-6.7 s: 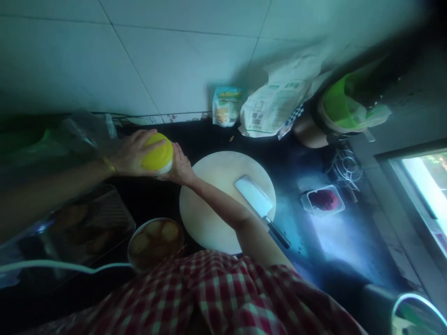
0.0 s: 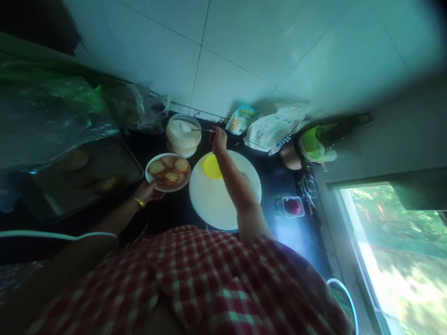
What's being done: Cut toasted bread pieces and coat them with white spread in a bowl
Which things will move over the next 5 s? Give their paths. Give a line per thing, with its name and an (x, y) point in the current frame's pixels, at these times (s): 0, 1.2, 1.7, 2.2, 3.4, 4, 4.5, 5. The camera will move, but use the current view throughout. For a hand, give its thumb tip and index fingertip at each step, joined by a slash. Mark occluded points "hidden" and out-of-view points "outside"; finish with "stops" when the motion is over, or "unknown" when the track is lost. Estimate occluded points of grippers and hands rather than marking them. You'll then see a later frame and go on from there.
metal spoon: (196, 129) (176, 162) (186, 160) (192, 160) (191, 178) (195, 177) (194, 168) (193, 173)
left hand: (164, 181)/(160, 180) (123, 209)/(125, 205) (127, 205)/(128, 201) (125, 206)/(126, 203) (174, 168)/(181, 163) (167, 170)/(176, 163) (166, 175)/(173, 164) (167, 172)/(171, 162)
right hand: (217, 125)/(212, 127) (194, 155)/(190, 159) (203, 153)/(199, 157) (211, 156)/(206, 158) (210, 171)/(206, 177) (214, 170)/(208, 177) (207, 166)/(202, 169) (208, 164)/(203, 170)

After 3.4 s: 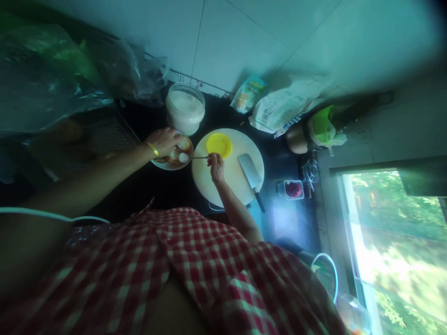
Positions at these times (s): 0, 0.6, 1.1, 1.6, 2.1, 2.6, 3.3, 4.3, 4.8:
metal spoon: (193, 157) (197, 156) (196, 147) (195, 151) (193, 148) (183, 156) (183, 161) (199, 127) (206, 107)
toasted bread slice: hidden hidden hidden hidden (153, 153) (153, 152) (159, 144) stops
left hand: (175, 146)/(181, 142) (167, 148)/(176, 141) (167, 153)/(173, 142) (168, 149)/(172, 139) (168, 147)/(171, 136) (155, 159)/(147, 144) (153, 148)/(149, 141) (151, 155)/(150, 148) (102, 162)/(101, 156)
right hand: (212, 150)/(208, 157) (216, 150)/(210, 157) (209, 145)/(205, 148) (211, 143)/(206, 149) (207, 143)/(203, 148) (201, 148)/(196, 156) (188, 153)/(186, 161) (223, 134)/(217, 137) (224, 114)/(219, 113)

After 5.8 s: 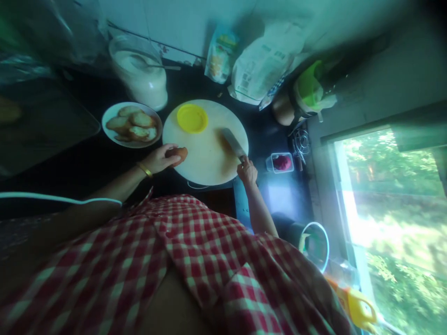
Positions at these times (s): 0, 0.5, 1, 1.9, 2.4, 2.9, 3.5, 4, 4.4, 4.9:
cleaver with black handle: (235, 146) (202, 147) (189, 136) (192, 141) (187, 139) (182, 142) (186, 146) (186, 148) (182, 142) (187, 150)
toasted bread piece: (177, 154) (189, 156) (192, 159) (190, 159) (192, 156) (195, 155) (196, 154) (196, 154) stops
left hand: (182, 157)/(179, 150) (190, 156)/(189, 154) (192, 160)/(192, 157) (190, 159)/(189, 163) stops
right hand: (242, 165)/(242, 157) (214, 171)/(207, 166) (207, 166)/(202, 164) (212, 173)/(208, 172) (204, 168)/(200, 165) (202, 175)/(197, 170) (205, 177)/(201, 174) (207, 177)/(204, 175) (196, 168)/(194, 161) (206, 177)/(204, 176)

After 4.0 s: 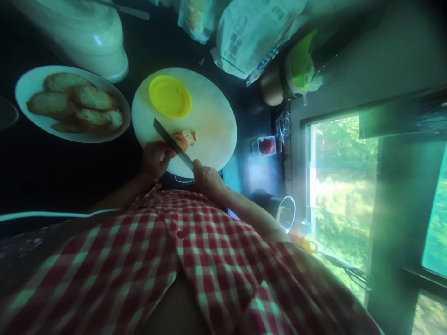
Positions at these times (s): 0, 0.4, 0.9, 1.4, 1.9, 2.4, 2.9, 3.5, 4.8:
cleaver with black handle: (174, 145) (165, 134) (175, 146) (162, 126) (203, 148) (154, 132) (193, 135) (214, 142) (219, 144)
toasted bread piece: (180, 142) (183, 140) (183, 141) (184, 138) (186, 135) (120, 118) (103, 117) stops
left hand: (173, 151)/(170, 154) (172, 152)/(170, 155) (172, 152)/(170, 153) (169, 152)/(167, 153) (186, 147)/(181, 124) unknown
right hand: (197, 171)/(192, 168) (182, 160)/(177, 151) (195, 170)/(191, 168) (177, 156)/(173, 145) (204, 164)/(207, 163) (165, 150)/(167, 148) (197, 153)/(198, 152) (214, 157)/(215, 157) (218, 160)/(218, 161)

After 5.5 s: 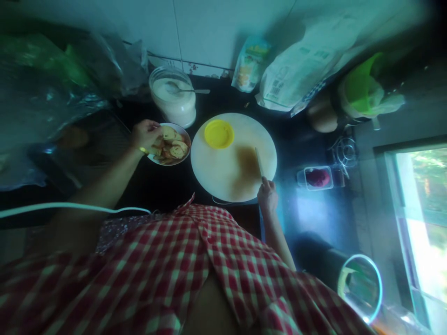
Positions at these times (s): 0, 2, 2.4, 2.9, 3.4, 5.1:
metal spoon: (189, 90) (189, 90) (189, 90) (189, 90) (189, 90) (174, 140)
cleaver with black handle: (261, 167) (257, 168) (257, 167) (257, 167) (255, 171) (246, 167)
left hand: (162, 132)/(160, 129) (154, 134)/(155, 132) (153, 153)/(154, 151) (158, 158)/(158, 156) (165, 156)/(165, 149) unknown
right hand: (263, 186)/(261, 178) (259, 190)/(257, 178) (260, 189)/(257, 177) (259, 189)/(257, 178) (254, 189)/(254, 182) (190, 126)/(190, 133)

